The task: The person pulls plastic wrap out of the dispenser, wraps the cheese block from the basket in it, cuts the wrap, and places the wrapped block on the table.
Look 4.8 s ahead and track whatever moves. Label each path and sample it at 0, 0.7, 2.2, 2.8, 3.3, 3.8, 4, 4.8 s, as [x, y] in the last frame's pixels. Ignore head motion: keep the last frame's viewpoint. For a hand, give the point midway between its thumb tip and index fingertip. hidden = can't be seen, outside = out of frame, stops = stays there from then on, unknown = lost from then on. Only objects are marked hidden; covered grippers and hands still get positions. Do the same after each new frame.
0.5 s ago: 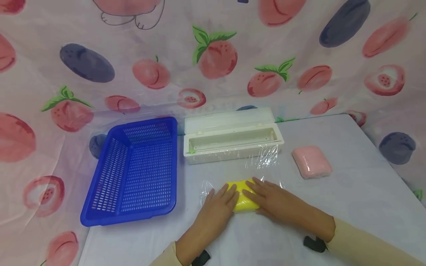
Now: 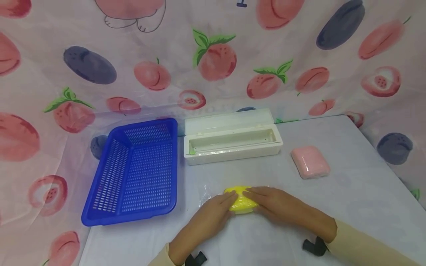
yellow cheese block: [240, 199] [242, 193] [236, 168] stops
clear plastic wrap sheet: [240, 189] [241, 185] [236, 166] stops
left hand: [236, 202] [235, 195] [231, 170] [230, 171] [201, 158] [192, 152] stops
right hand: [249, 200] [249, 187] [243, 165] [243, 164] [225, 151] [195, 148] stops

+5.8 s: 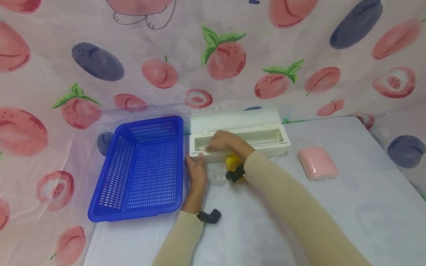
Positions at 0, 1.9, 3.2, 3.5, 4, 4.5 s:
yellow cheese block: [240, 168] [240, 168] [240, 168] [243, 170] [247, 179] [245, 190]
clear plastic wrap sheet: [240, 168] [240, 168] [243, 170] [244, 172] [249, 184] [247, 190]
left hand: [197, 152] [198, 152] [222, 163] [229, 165] [236, 181] [236, 187]
right hand: [211, 149] [289, 140] [266, 165] [262, 170] [259, 176] [254, 188]

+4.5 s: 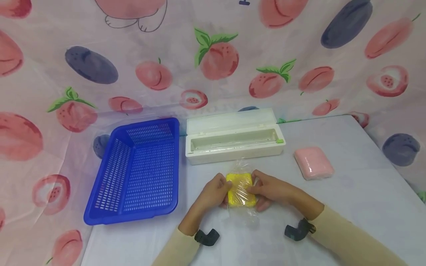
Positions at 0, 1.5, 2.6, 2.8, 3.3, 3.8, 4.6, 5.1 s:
clear plastic wrap sheet: [242, 188] [240, 187] [241, 187] [240, 187] [238, 186] [243, 189] [242, 204] [240, 204]
left hand: [232, 186] [237, 196] [237, 203] [237, 202] [241, 199] [246, 194] [243, 192] [241, 193]
right hand: [249, 187] [246, 199] [251, 202] [251, 203] [256, 195] [258, 193] [258, 200] [246, 223]

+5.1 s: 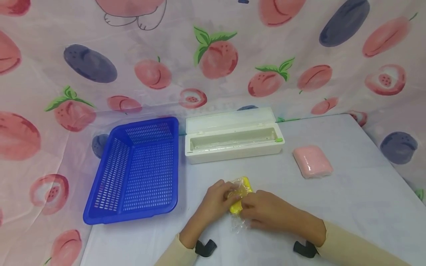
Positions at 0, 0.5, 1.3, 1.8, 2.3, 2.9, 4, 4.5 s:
yellow cheese block: [240, 195] [239, 196] [241, 197] [241, 198] [243, 207] [247, 202] [282, 164] hidden
clear plastic wrap sheet: [240, 202] [239, 196] [241, 197] [241, 198] [243, 207] [247, 202] [282, 164] hidden
left hand: [240, 192] [238, 211] [239, 208] [237, 207] [237, 201] [241, 192] [275, 168] unknown
right hand: [246, 221] [242, 204] [249, 207] [249, 204] [248, 200] [251, 194] [291, 163] unknown

